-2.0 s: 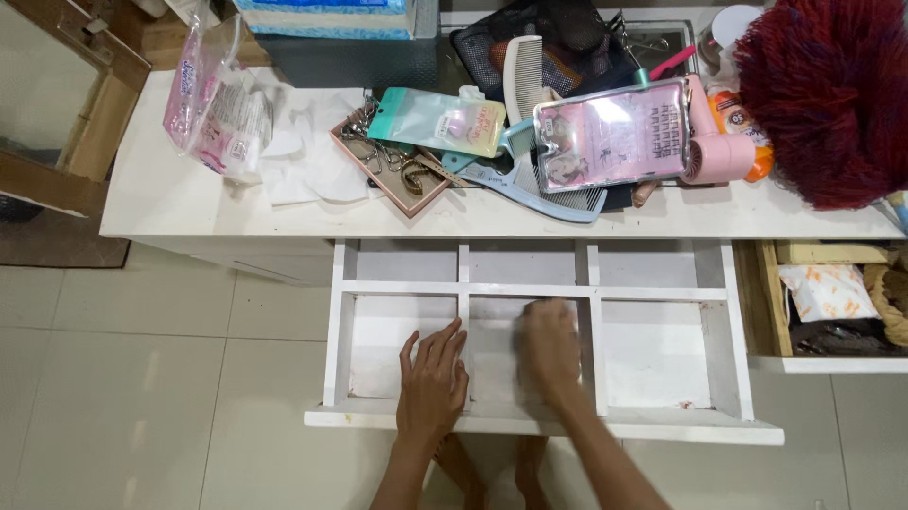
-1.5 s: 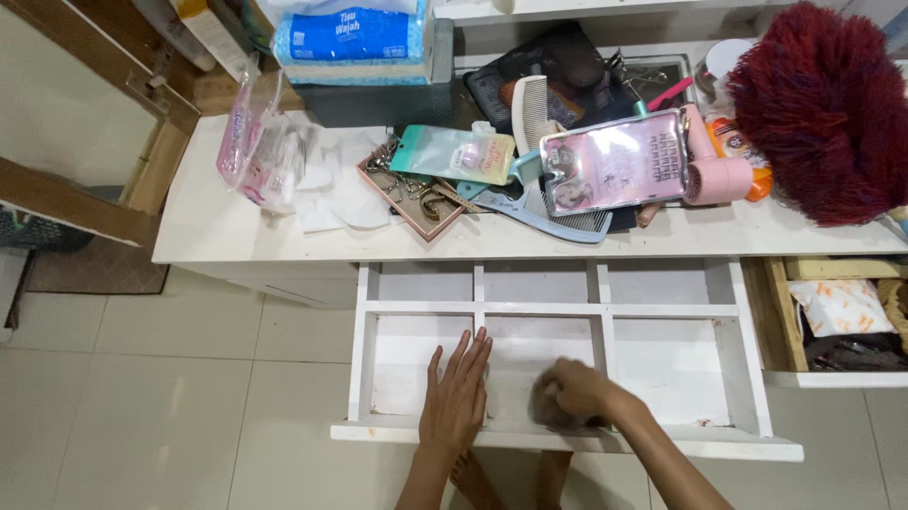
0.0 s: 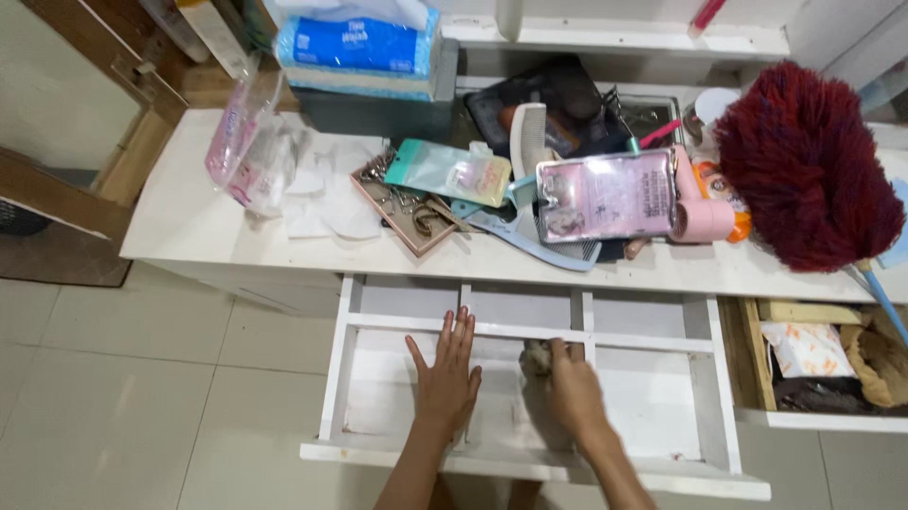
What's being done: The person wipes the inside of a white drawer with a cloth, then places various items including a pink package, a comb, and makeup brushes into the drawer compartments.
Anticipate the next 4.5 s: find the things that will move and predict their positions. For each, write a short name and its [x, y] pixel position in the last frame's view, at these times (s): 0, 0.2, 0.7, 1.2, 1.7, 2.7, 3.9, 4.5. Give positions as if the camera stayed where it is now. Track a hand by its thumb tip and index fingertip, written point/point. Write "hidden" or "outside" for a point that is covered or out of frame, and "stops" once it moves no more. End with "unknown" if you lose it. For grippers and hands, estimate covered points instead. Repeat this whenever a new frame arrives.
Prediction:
brown cleaning cloth: [541, 371] [518, 387] [544, 367] [523, 417] [525, 421] [635, 422] [632, 362] [533, 455]
left hand: [480, 366]/[470, 316] [477, 367]/[470, 315] [472, 367]/[470, 315] [472, 369]/[471, 317] [487, 368]/[475, 318] [607, 362]/[613, 314] [481, 362]/[474, 312] [512, 410]/[511, 381]
right hand: [553, 379]/[546, 349] [520, 402]/[505, 370] [536, 367]/[543, 360] [521, 433]/[523, 434] [545, 409]/[532, 392] [648, 409]/[640, 392] [652, 339]/[644, 339] [578, 398]/[569, 394]

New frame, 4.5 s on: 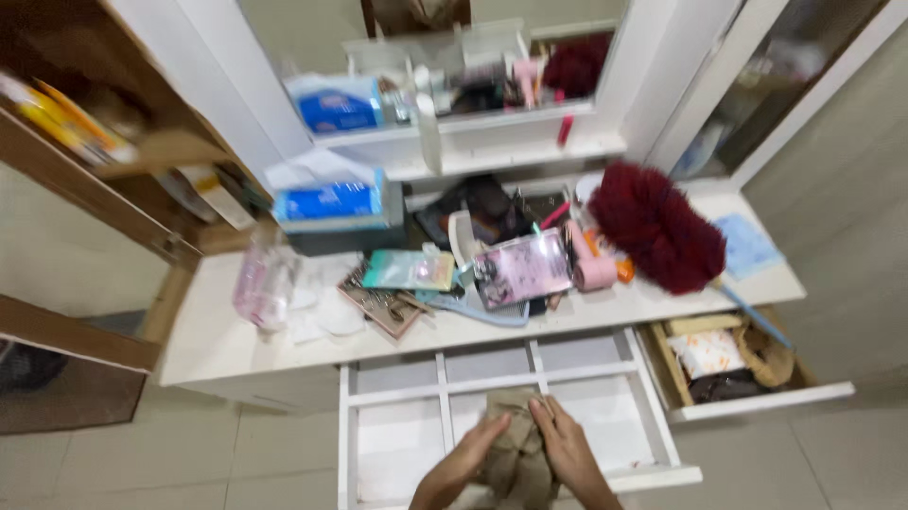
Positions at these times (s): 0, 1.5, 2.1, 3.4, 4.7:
brown cleaning cloth: [516, 450] outside [432, 461] [227, 295] [278, 274]
left hand: [497, 415]/[498, 409] outside/[441, 498] [398, 461]/[410, 419] [202, 247]/[209, 249] [330, 329]/[319, 319]
right hand: [536, 404]/[535, 411] outside/[518, 416] [398, 387]/[389, 405] [435, 345]/[434, 344] [570, 295]/[568, 288]

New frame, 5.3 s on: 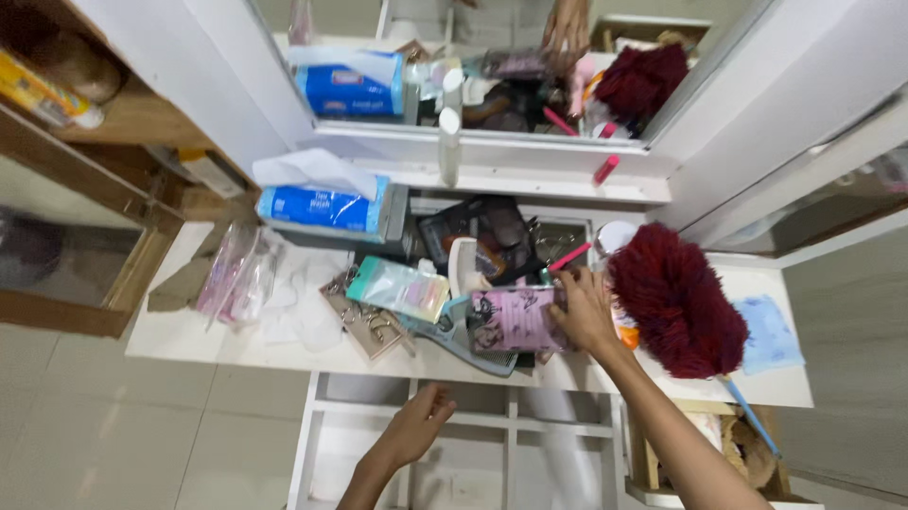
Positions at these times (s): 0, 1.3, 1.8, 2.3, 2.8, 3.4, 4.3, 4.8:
pink package with eyelash rows: [516, 320] [493, 356] [543, 283] [624, 317] hidden hidden hidden hidden
pink package with butterfly print: hidden [493, 295] [464, 293] [454, 307] [505, 331] [509, 382] [343, 428] [340, 412]
left hand: [451, 404]/[446, 391] [441, 370]/[464, 354] [471, 314]/[451, 295] [422, 327]/[431, 324] [465, 340]/[471, 328] [478, 400]/[475, 388] [298, 452]/[297, 428] [297, 441]/[296, 422]
right hand: [552, 311]/[558, 275] [556, 384]/[565, 381] [599, 329]/[598, 310] [642, 362]/[637, 352] [556, 358]/[537, 359] [535, 380]/[529, 363] outside outside

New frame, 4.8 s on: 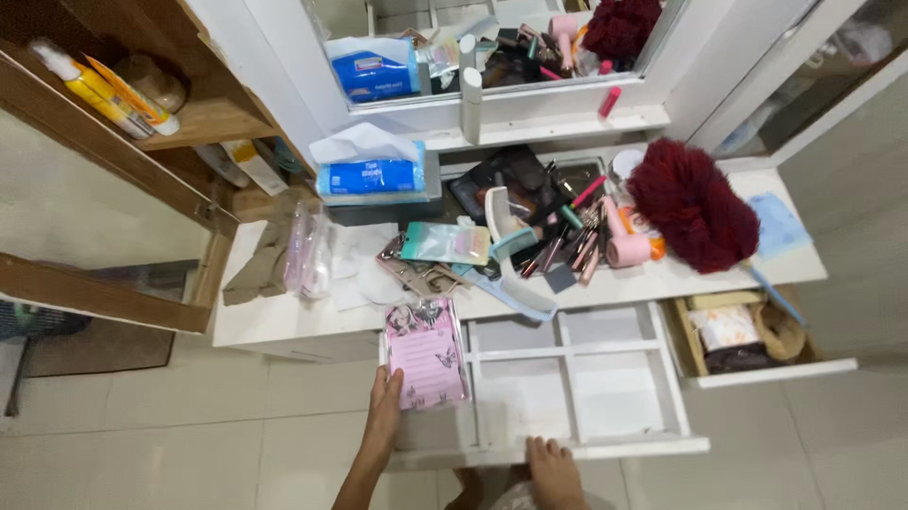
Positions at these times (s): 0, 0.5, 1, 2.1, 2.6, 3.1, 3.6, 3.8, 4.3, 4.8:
pink package with eyelash rows: hidden hidden hidden hidden hidden hidden hidden [549, 359] [587, 343] [561, 396]
pink package with butterfly print: [426, 353] [403, 370] [421, 337] [333, 375] [478, 310] [528, 335] [521, 348] [521, 350] [477, 343] [541, 358]
left hand: [397, 376]/[387, 369] [383, 384]/[382, 377] [396, 361]/[389, 357] [313, 402]/[310, 395] [452, 328]/[456, 327] [495, 336]/[486, 335] [492, 343]/[489, 347] [488, 349]/[497, 359] [454, 355]/[465, 358] [540, 384]/[528, 382]
right hand: [534, 482]/[532, 443] [522, 438]/[523, 431] [519, 447]/[523, 441] [521, 443]/[524, 438] [546, 453]/[549, 440] [569, 323]/[552, 333] [545, 349]/[546, 346] [544, 357]/[545, 356] [611, 352]/[612, 348] [577, 382]/[584, 370]

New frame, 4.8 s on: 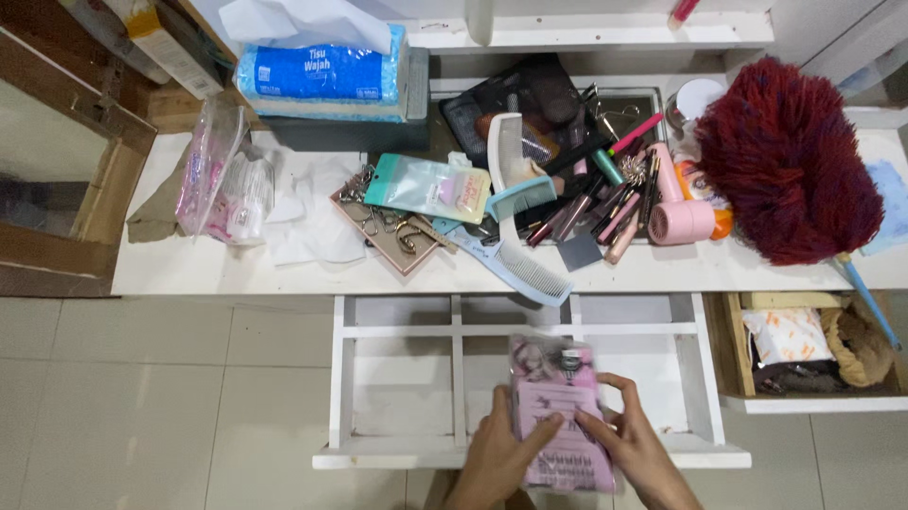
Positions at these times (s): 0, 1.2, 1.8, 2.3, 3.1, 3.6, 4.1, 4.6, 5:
pink package with eyelash rows: [562, 418] [525, 344] [519, 309] [517, 303] [509, 310] [518, 319] stops
light blue comb: [508, 266] [508, 266] [508, 266] [508, 266] [508, 266] [540, 285] [795, 304] [415, 270] [417, 176]
teal comb: [518, 198] [518, 198] [518, 198] [518, 198] [518, 198] [518, 198] [518, 198] [532, 207] [558, 201]
left hand: [535, 406]/[518, 391] [485, 356]/[486, 348] [493, 339]/[480, 310] [519, 349]/[506, 307] [539, 342]/[509, 304] [515, 379]/[495, 333] [600, 331]/[521, 203] [446, 297]/[467, 297] [437, 234]/[457, 225]
right hand: [585, 401]/[595, 378] [581, 348]/[600, 336] [567, 316]/[577, 316] [562, 307]/[571, 295] [559, 329]/[564, 311] [581, 316]/[573, 321] [738, 210]/[716, 202] [546, 205]/[570, 217] [582, 138]/[585, 135]

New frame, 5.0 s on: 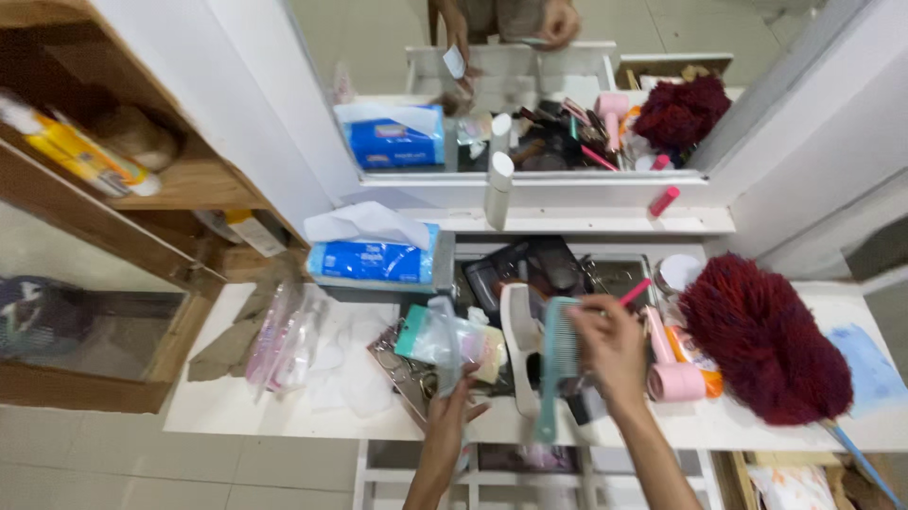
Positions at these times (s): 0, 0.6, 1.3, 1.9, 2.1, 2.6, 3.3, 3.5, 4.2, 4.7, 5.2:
light blue comb: [447, 347] [480, 336] [505, 386] [624, 495] [609, 485] [627, 483] hidden hidden [606, 478] stops
teal comb: [556, 361] [481, 387] [515, 418] outside [598, 507] [589, 494] [576, 503] stops
white comb: [516, 333] [522, 331] [538, 422] outside [621, 507] [602, 487] [594, 480] stops
bunch of dark makeup tubes: [576, 360] [576, 360] [576, 360] [576, 360] [576, 360] [576, 360] [573, 359] [572, 359] [580, 384] [520, 454] [512, 498]
left hand: [459, 379]/[475, 368] [489, 370]/[509, 380] [514, 404]/[546, 433] outside outside [593, 505]/[574, 501] [558, 486]/[540, 491] [516, 497]/[506, 503] [482, 492]/[475, 477] [529, 477]/[536, 463] outside
right hand: [572, 312]/[575, 308] [520, 388]/[549, 378] [544, 476]/[554, 487] outside outside outside [569, 351]/[591, 354] [581, 359]/[596, 364] [582, 366]/[574, 345] [539, 481]/[529, 476] [513, 509]/[520, 502]

